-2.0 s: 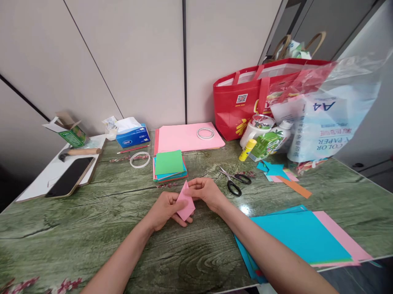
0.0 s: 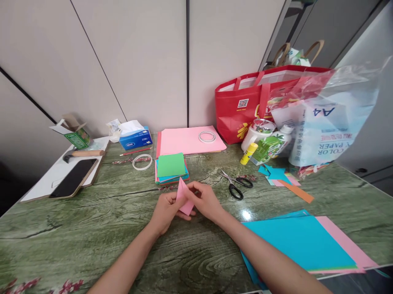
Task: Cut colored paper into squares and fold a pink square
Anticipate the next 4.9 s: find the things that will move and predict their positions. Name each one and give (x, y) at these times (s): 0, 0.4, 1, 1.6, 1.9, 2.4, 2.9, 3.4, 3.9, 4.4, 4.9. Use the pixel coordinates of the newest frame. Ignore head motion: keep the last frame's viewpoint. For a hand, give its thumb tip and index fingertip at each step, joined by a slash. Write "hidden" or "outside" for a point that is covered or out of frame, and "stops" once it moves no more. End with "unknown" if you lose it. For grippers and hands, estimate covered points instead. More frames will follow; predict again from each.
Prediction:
folded pink paper: (184, 198) (187, 195) (189, 206) (189, 208) (190, 206) (189, 207) (189, 208) (189, 192) (186, 198) stops
left hand: (190, 197)/(193, 201) (198, 204)/(193, 209) (179, 190)/(181, 188) (179, 192)/(179, 191) (178, 189)/(181, 190) (178, 191)/(178, 193) (184, 193)/(179, 201) (188, 197)/(187, 200) (186, 195)/(188, 195) (181, 190)/(181, 191) (184, 193)/(179, 185)
right hand: (186, 189)/(185, 195) (185, 191)/(188, 194) (184, 200)/(186, 205) (184, 202)/(188, 207) (185, 200)/(188, 204) (186, 202)/(189, 205) (185, 201)/(187, 205) (188, 192)/(189, 190) (185, 197)/(189, 198) (187, 193)/(187, 189) (188, 194)/(192, 191)

